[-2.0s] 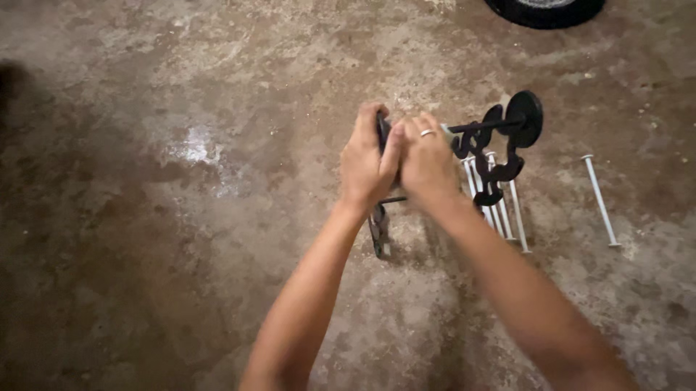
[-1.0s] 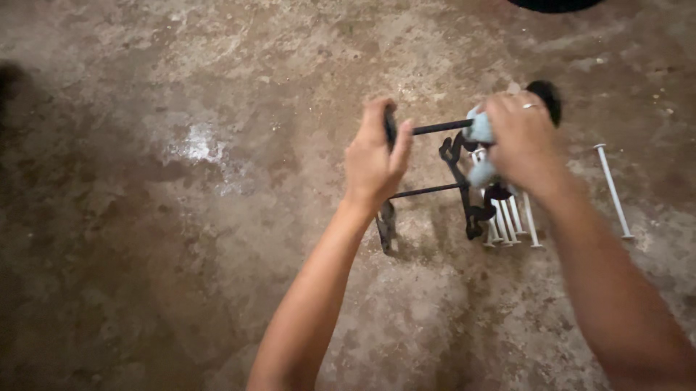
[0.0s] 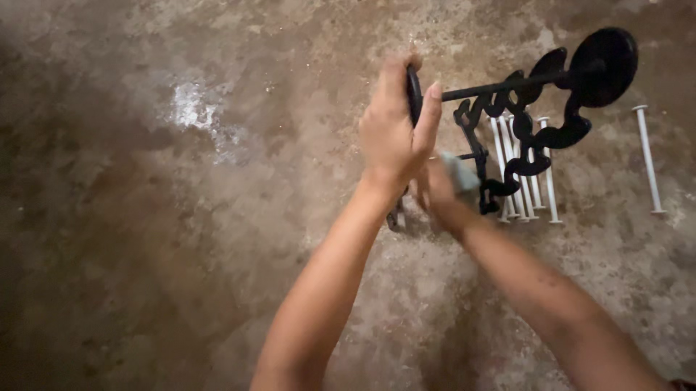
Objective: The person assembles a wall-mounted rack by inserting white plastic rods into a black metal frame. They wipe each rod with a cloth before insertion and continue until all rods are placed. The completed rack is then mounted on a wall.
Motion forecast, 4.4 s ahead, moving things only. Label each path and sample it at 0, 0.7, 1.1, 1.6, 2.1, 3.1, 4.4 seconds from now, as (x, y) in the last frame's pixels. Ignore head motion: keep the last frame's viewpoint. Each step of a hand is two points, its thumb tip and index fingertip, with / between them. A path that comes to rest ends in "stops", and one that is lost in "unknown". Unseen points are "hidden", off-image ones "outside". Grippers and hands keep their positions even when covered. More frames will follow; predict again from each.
black rack frame: (478, 128) (469, 128) (464, 130) (466, 135) (473, 132) (472, 135) (498, 130)
light blue cloth: (459, 176) (445, 169) (424, 167) (433, 178) (452, 173) (438, 163) (593, 243)
left hand: (436, 86)/(416, 59) (419, 85)/(400, 60) (417, 88)/(400, 64) (420, 88)/(400, 61) (421, 86)/(404, 60) (421, 86)/(404, 63) (412, 72)/(384, 28)
right hand: (412, 156)/(406, 164) (425, 160)/(423, 160) (430, 161)/(427, 160) (391, 177)/(385, 178) (415, 156)/(416, 172) (438, 154)/(440, 157) (560, 219)/(554, 203)

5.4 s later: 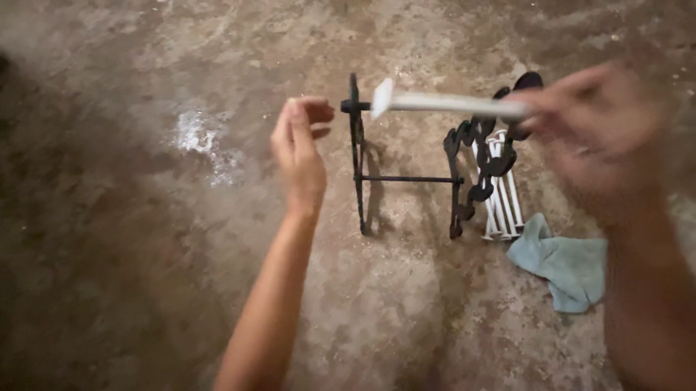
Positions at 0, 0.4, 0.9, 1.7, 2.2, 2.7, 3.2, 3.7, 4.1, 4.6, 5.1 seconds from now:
light blue cloth: (561, 264) (561, 264) (561, 264) (561, 264) (552, 264) (660, 182) (457, 231) (530, 173) (463, 217) (460, 220) (571, 253)
white plastic rod: (478, 106) (417, 149) (430, 150) (441, 169) (425, 214) (434, 232) (432, 272) (393, 247) (459, 260) (455, 283) (353, 171)
left hand: (299, 103)/(329, 106) (318, 128)/(337, 131) (344, 138)/(342, 127) (374, 123)/(388, 114) (456, 143)/(443, 122) (453, 134)/(424, 125) (463, 132)/(438, 126) (411, 103)/(379, 95) (475, 135)/(443, 126) (476, 143)/(449, 128) (249, 73)/(268, 103)
right hand: (521, 109)/(516, 97) (430, 154)/(428, 137) (440, 155)/(440, 142) (481, 171)/(473, 158) (534, 249)/(561, 244) (635, 180)/(623, 131) (434, 210)/(450, 130) (576, 182)/(525, 128) (466, 204)/(476, 150) (453, 202)/(466, 146) (557, 222)/(542, 215)

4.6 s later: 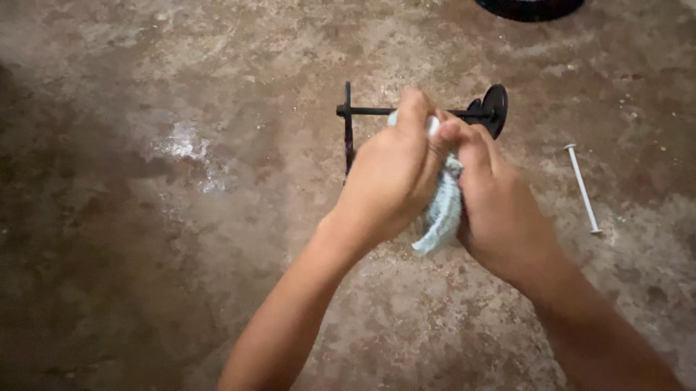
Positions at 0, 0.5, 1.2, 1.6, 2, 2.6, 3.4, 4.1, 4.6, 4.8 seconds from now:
light blue cloth: (442, 198) (538, 239) (452, 276) (452, 276) (452, 276) (452, 276) (452, 276) (452, 276) (452, 276) (447, 280)
white plastic rod: (437, 154) (362, 131) (426, 156) (424, 147) (414, 143) stops
white plastic rod: hidden hidden hidden hidden hidden hidden (580, 82) (386, 160) (420, 180) (421, 172)
left hand: (452, 120)/(431, 112) (271, 66)/(281, 95) (345, 134)/(358, 148) (354, 130)/(359, 144) (345, 142)/(333, 146) (341, 122)/(321, 107) (479, 134)/(432, 65) (380, 92)/(379, 63) (454, 138)/(454, 114) (439, 143)/(441, 122)
right hand: (435, 176)/(444, 130) (523, 207)/(511, 203) (515, 162)/(517, 159) (504, 160)/(501, 151) (491, 152)/(491, 144) (487, 179)/(490, 179) (574, 103)/(559, 108) (437, 286)/(429, 260) (435, 286)/(448, 235) (438, 278)/(455, 262)

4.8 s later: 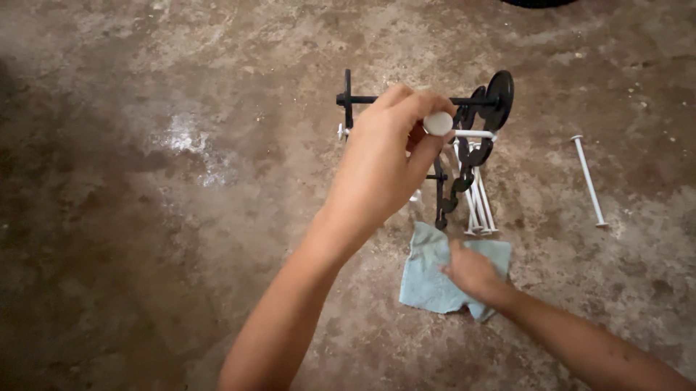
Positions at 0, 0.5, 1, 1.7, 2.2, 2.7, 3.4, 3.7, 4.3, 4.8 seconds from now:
black rack frame: (411, 141) (411, 141) (411, 141) (411, 141) (411, 141) (411, 141) (414, 144) (415, 141) (411, 107) (411, 103)
light blue cloth: (450, 274) (490, 198) (446, 160) (450, 155) (451, 191) (426, 253) (464, 261) stops
white plastic rod: (425, 163) hidden hidden hidden (439, 146) (356, 157) (410, 170) (415, 166) (412, 128) (412, 126)
left hand: (444, 132)/(447, 109) (441, 144)/(440, 116) (431, 123)/(433, 96) (432, 123)/(442, 98) (446, 138)/(453, 111) (308, 115)/(311, 110) (353, 163)/(352, 166) (367, 164)/(348, 158) (356, 128)/(349, 118) (389, 133)/(378, 115)
right hand: (441, 271)/(458, 255) (496, 207)/(494, 163) (469, 181)/(448, 149) (458, 176)/(446, 155) (466, 188)/(444, 149) (448, 237)/(439, 230) (470, 186)/(468, 192) (483, 173)/(486, 181) (472, 130)/(469, 130) (473, 186)/(490, 190)

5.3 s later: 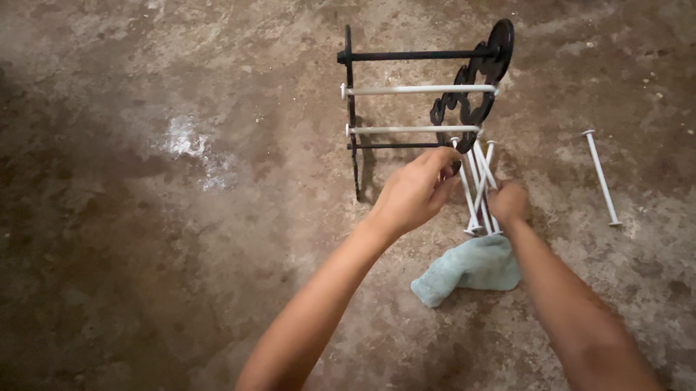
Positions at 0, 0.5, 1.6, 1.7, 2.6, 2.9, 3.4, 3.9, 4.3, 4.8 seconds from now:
light blue cloth: (468, 267) (468, 267) (468, 195) (426, 197) (475, 209) (540, 153) (424, 211) (500, 181) (423, 246) (423, 246)
white plastic rod: (490, 180) (604, 79) hidden hidden (432, 152) (419, 160) (431, 159) (362, 164) (387, 181) (412, 165)
left hand: (455, 181)/(457, 156) (492, 146)/(467, 92) (451, 156)/(436, 111) (439, 149)/(430, 118) (415, 123)/(423, 109) (389, 129)/(398, 113) (410, 132)/(412, 115) (299, 122)/(302, 122) (328, 163)/(331, 164) (361, 163)/(354, 156)
right hand: (490, 188)/(497, 191) (569, 109)/(560, 111) (448, 208)/(446, 175) (418, 181)/(423, 131) (453, 147)/(435, 157) (461, 163)/(469, 116) (436, 181)/(441, 134) (474, 184)/(468, 151) (443, 210)/(436, 179) (466, 166)/(471, 157)

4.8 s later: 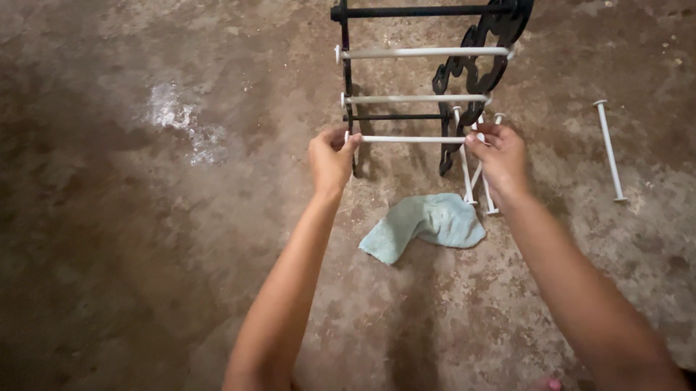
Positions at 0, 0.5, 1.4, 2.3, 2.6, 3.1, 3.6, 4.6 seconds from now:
light blue cloth: (422, 223) (422, 223) (433, 219) (417, 217) (420, 197) (411, 197) (443, 119) (474, 145)
white plastic rod: (483, 160) (484, 158) (487, 155) (512, 141) (568, 103) (413, 117) (377, 102) (494, 105)
left hand: (358, 136)/(350, 130) (348, 134)/(342, 127) (423, 229)/(409, 197) (429, 203)/(420, 193) (433, 190)/(418, 180) (454, 95)/(452, 117) (414, 72)/(428, 99) (473, 134)/(478, 114)
right hand: (471, 139)/(476, 130) (465, 129)/(472, 120) (475, 168)/(489, 171) (504, 151)/(512, 150) (549, 121)/(546, 121) (445, 140)/(437, 130) (469, 118)/(472, 90) (476, 114)/(479, 60)

